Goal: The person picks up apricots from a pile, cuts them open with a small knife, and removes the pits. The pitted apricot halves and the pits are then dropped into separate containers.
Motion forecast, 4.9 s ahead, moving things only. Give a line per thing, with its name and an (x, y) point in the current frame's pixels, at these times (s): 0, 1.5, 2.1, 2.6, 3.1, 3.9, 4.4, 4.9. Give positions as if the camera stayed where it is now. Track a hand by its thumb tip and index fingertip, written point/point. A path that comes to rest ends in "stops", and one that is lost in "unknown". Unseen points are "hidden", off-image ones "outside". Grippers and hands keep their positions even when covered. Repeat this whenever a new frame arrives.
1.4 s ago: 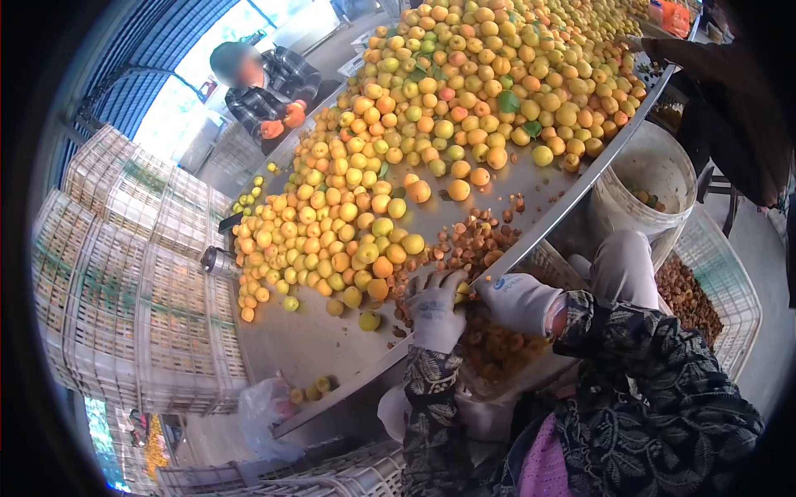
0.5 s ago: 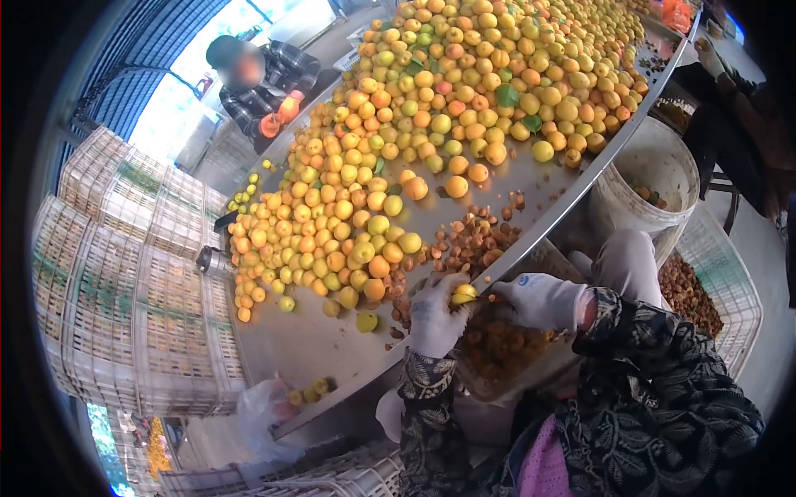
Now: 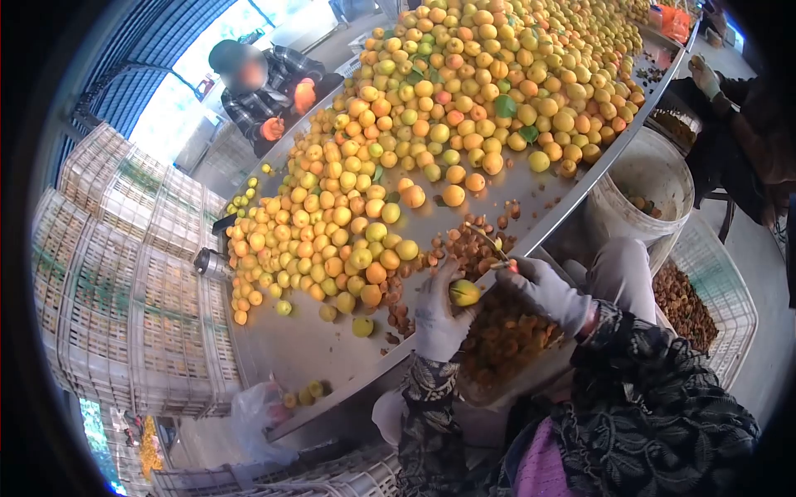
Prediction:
small curved knife with red handle: (495, 248) (487, 247) (474, 241) (476, 250) (501, 247) (468, 225) (482, 180) (457, 183)
yellow-green apricot: (464, 293) (480, 277) (451, 282) (426, 286) (475, 284) (443, 278) (437, 277) (459, 290)
left hand: (474, 304)/(457, 268) (490, 297)/(469, 265) (474, 295)/(458, 269) (408, 283)/(419, 262) (468, 282)/(468, 262) (417, 273)/(437, 264) (413, 269)/(430, 252) (456, 286)/(448, 269)
right hand: (499, 278)/(494, 274) (478, 287)/(471, 263) (463, 284)/(458, 276) (473, 269)/(458, 275) (485, 271)/(476, 260) (469, 232)/(469, 227) (462, 189)/(455, 202) (431, 209)/(430, 224)

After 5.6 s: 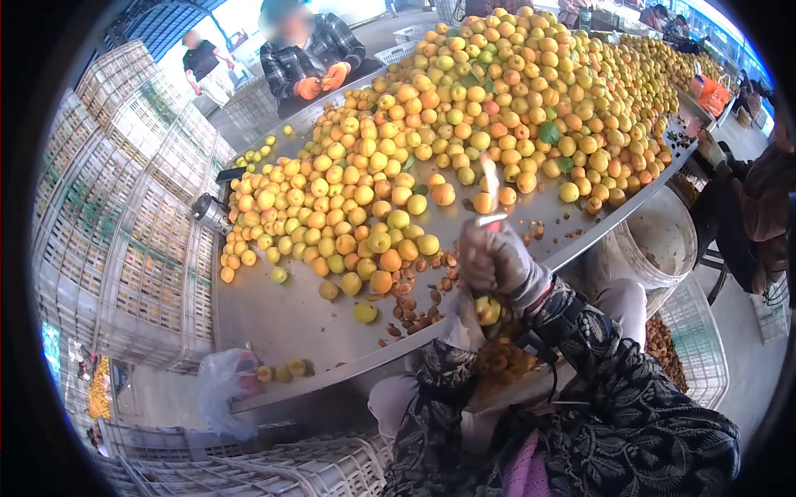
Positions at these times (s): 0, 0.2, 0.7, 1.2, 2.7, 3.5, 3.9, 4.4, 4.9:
small curved knife with red handle: (493, 203) (533, 186) (508, 210) (473, 223) (499, 230) (475, 239) (474, 248) (476, 252) (503, 231)
yellow-green apricot: (488, 309) (472, 292) hidden hidden (482, 264) (455, 272) (460, 278) (434, 271) (409, 265)
left hand: (483, 294)/(482, 284) (454, 269)/(471, 267) (466, 274)/(470, 279) (478, 288)/(466, 276) (484, 271)/(475, 247) (464, 272)/(455, 256) (473, 285)/(461, 257) (472, 289)/(459, 265) (368, 273)/(398, 250)
right hand: (479, 223)/(482, 246) (502, 196)/(493, 216) (478, 216)/(474, 224) (449, 248)/(450, 261) (500, 244)/(484, 249) (469, 255)/(461, 265) (469, 272)/(461, 273) (467, 279)/(462, 278) (495, 235)/(488, 246)

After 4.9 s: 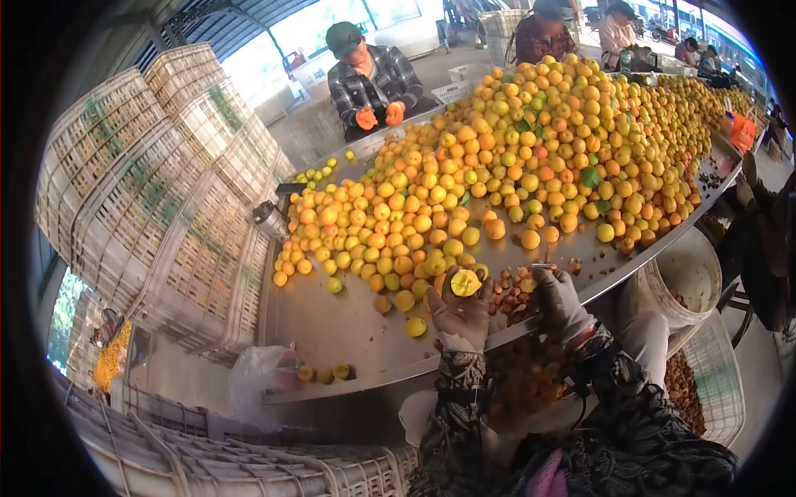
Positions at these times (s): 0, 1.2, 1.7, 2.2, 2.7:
left hand: (429, 287)/(457, 270) (438, 289)/(454, 275) (471, 299)/(465, 286) (455, 292)/(458, 287) (441, 285)/(458, 271)
right hand: (539, 263)/(532, 273) (543, 271)/(537, 273) (545, 269)/(545, 283) stops

